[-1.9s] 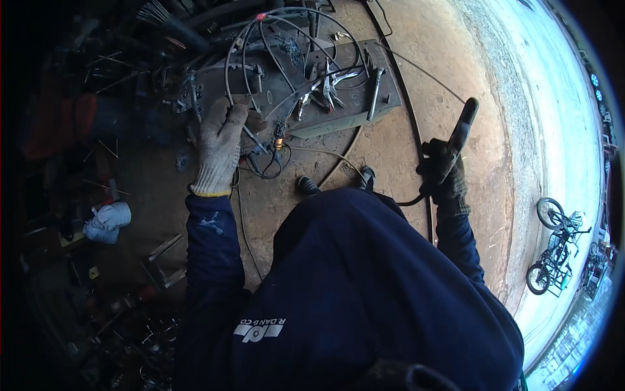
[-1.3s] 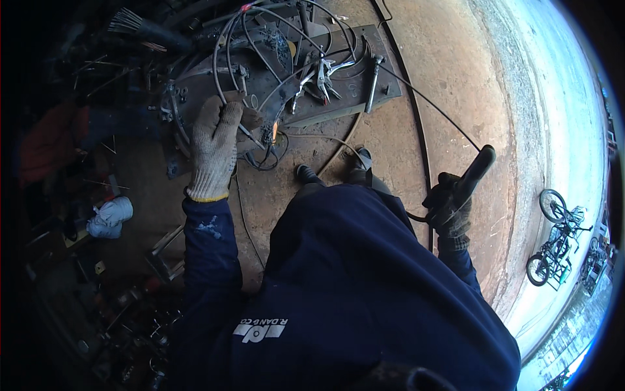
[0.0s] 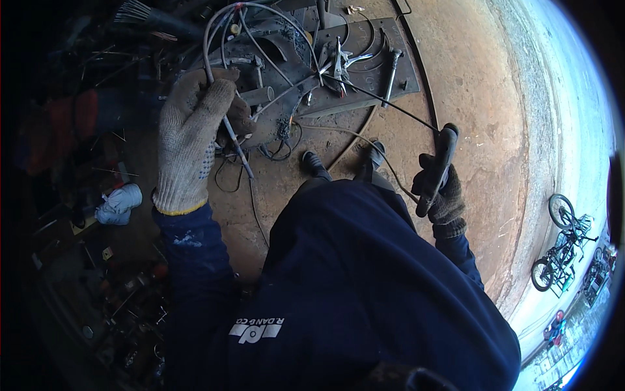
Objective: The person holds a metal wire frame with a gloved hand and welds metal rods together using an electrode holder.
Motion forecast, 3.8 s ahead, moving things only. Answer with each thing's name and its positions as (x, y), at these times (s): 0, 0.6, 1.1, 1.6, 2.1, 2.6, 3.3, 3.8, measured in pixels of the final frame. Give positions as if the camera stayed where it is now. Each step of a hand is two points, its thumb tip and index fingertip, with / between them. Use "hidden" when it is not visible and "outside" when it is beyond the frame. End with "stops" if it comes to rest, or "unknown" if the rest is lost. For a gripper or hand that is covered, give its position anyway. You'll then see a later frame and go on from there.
curved metal wire frame: (260, 68) (278, 56) (282, 54) (279, 56) (276, 56) (277, 56) (284, 58) (311, 67)
electrode holder with welding rod: (438, 168) (432, 164) (421, 156) (417, 155) (415, 154) (414, 154) (416, 160) (416, 164)
left hand: (226, 80)/(234, 74) (252, 73)/(256, 66) (265, 73)/(269, 63) (267, 79)/(269, 65) (261, 76)/(269, 65) (268, 83)/(268, 67) (299, 97)/(297, 96) (367, 136)/(348, 124)
right hand: (418, 183)/(425, 160) (416, 178)/(424, 157) (407, 176)/(415, 145) (404, 176)/(417, 147) (403, 172)/(415, 147) (401, 173)/(415, 147) (399, 177)/(414, 146) (402, 175)/(407, 143)

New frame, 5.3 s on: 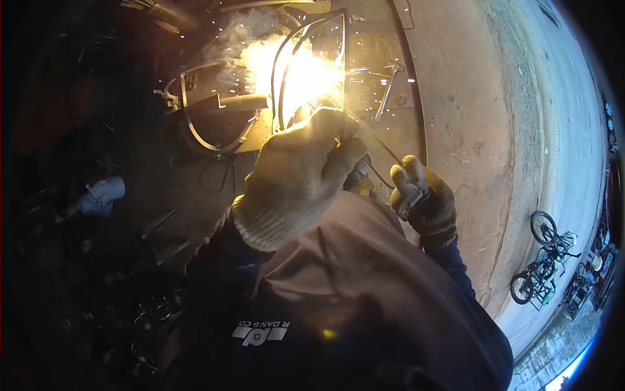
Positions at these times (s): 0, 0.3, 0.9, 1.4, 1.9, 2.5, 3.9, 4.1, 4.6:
curved metal wire frame: (308, 70) (304, 70) (306, 76) (308, 76) (308, 77) (298, 73) (316, 84) (312, 80) (302, 81)
electrode holder with welding rod: (409, 186) (404, 184) (387, 180) (386, 179) (385, 179) (391, 181) (393, 182) (384, 176) (375, 178)
left hand: (353, 147)/(345, 139) (328, 131)/(313, 131) (317, 148)/(308, 138) (327, 150)/(315, 142) (330, 150)/(317, 140) (317, 143)/(303, 138) (357, 156)/(335, 134) (352, 157)/(327, 131) (349, 160)/(319, 132)
right hand: (398, 190)/(400, 168) (397, 189)/(406, 166) (385, 196)/(393, 166) (382, 200)/(390, 163) (382, 200)/(387, 164) (386, 198)/(392, 164) (388, 190)/(397, 161) (384, 193)/(391, 156) (379, 193)/(385, 154)

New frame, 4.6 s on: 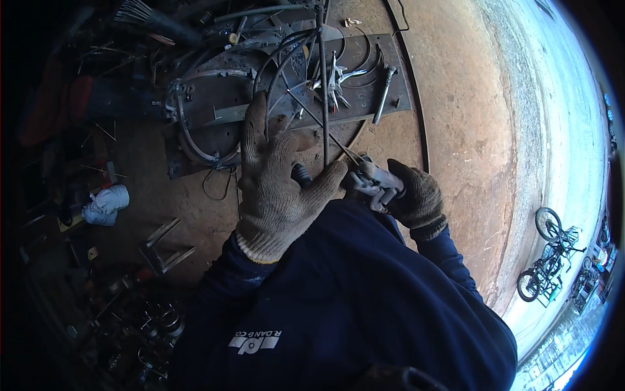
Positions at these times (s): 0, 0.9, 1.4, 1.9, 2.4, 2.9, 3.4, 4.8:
curved metal wire frame: (293, 90) (272, 87) (267, 88) (273, 88) (275, 88) (268, 89) stops
electrode holder with welding rod: (373, 183) (387, 181) (378, 179) (376, 179) (376, 178) (380, 176) (377, 174) (385, 165)
left hand: (343, 168)/(311, 140) (297, 148)/(274, 119) (288, 145)/(263, 120) (289, 144)/(267, 123) (296, 146)/(270, 117) (287, 143)/(264, 125) (283, 146)/(260, 124) (285, 142)/(259, 119)

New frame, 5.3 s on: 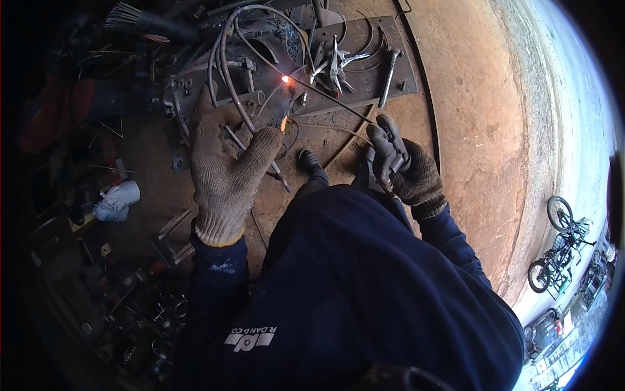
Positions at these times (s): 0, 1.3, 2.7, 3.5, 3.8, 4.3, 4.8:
curved metal wire frame: (257, 78) (269, 84) (266, 96) (267, 89) (267, 88) (273, 71) (278, 72)
electrode holder with welding rod: (388, 149) (413, 148) (408, 139) (421, 143) (421, 145) (415, 153) (398, 158)
left hand: (276, 132)/(249, 115) (278, 152)/(248, 115) (269, 170)/(237, 127) (271, 160)/(238, 119) (267, 154)/(235, 113) (270, 134)/(238, 94) (287, 137)/(258, 95)
right hand: (379, 173)/(393, 145) (399, 167)/(408, 144) (396, 159)/(402, 138) (404, 158)/(409, 136) (405, 158)/(410, 137) (400, 172)/(407, 147) (389, 180)/(387, 144)

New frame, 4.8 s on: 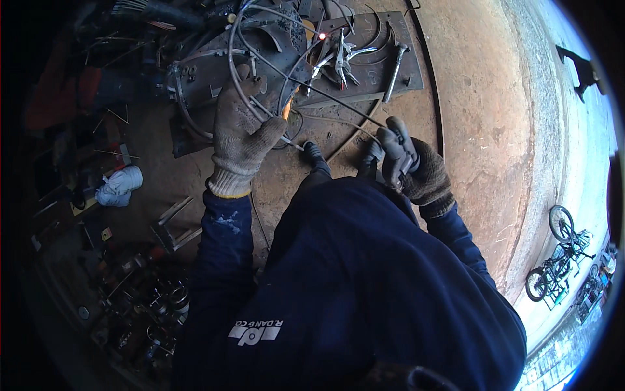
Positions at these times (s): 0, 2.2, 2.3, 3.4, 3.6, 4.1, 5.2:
right hand: (387, 172)/(387, 136) (384, 169)/(390, 135) (384, 169)/(391, 135) (383, 156)/(387, 133) (382, 161)/(389, 136) (384, 164)/(384, 137) (389, 158)/(397, 130)

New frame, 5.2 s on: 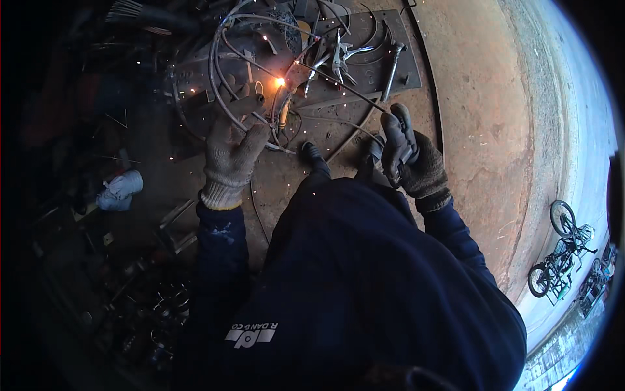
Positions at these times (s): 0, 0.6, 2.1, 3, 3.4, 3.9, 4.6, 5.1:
curved metal wire frame: (269, 65) (260, 71) (253, 76) (264, 72) (264, 75) (263, 75) (266, 74) (278, 69)
electrode holder with welding rod: (398, 142) (390, 142) (383, 139) (396, 144) (393, 142) (392, 136) (406, 144) (406, 147)
left hand: (268, 129)/(254, 96) (226, 123)/(229, 99) (213, 127)/(215, 112) (225, 125)/(226, 108) (231, 126)/(231, 107) (225, 130)/(228, 124) (227, 127)/(234, 108) (230, 113)/(236, 91)
right hand: (386, 160)/(394, 131) (382, 169)/(388, 140) (375, 159)/(379, 128) (385, 166)/(394, 139) (385, 170)/(395, 137) (387, 147)/(383, 129) (394, 163)/(407, 138) (392, 169)/(403, 140)

